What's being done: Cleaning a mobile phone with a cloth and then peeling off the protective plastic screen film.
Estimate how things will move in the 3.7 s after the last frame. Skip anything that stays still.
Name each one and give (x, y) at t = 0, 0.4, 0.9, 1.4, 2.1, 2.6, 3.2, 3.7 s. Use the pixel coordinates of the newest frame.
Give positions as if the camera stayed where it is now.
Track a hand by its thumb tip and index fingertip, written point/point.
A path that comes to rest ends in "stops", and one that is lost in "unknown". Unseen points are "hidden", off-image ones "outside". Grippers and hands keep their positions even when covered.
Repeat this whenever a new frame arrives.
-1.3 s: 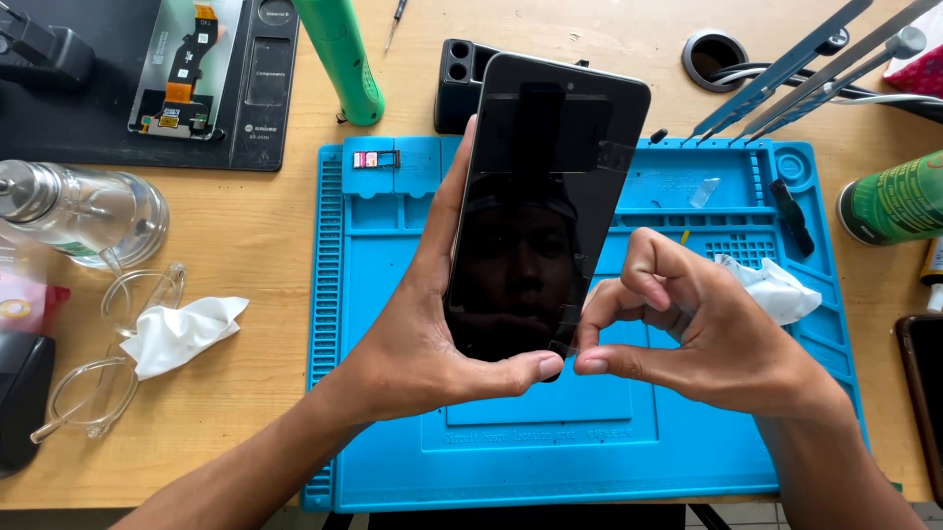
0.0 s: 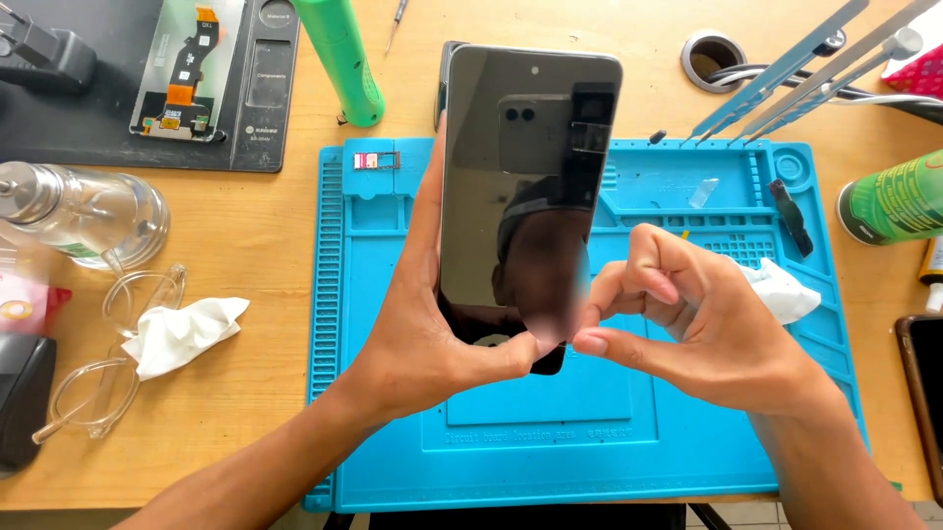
black smartphone: (523, 209) (513, 209) (507, 216) (506, 237) (516, 258) (533, 278) (554, 302) (573, 289)
left hand: (557, 333)/(445, 122) (559, 331)/(420, 113) (561, 348)/(420, 122) (508, 312)/(427, 139) (521, 334)/(457, 150) (558, 367)/(487, 157) (567, 396)/(524, 180) (568, 406)/(513, 167)
right hand: (590, 337)/(671, 302) (583, 337)/(662, 305) (579, 348)/(659, 310) (565, 362)/(634, 321) (544, 384)/(608, 337) (534, 382)/(598, 360) (539, 402)/(560, 374) (572, 327)/(584, 322)

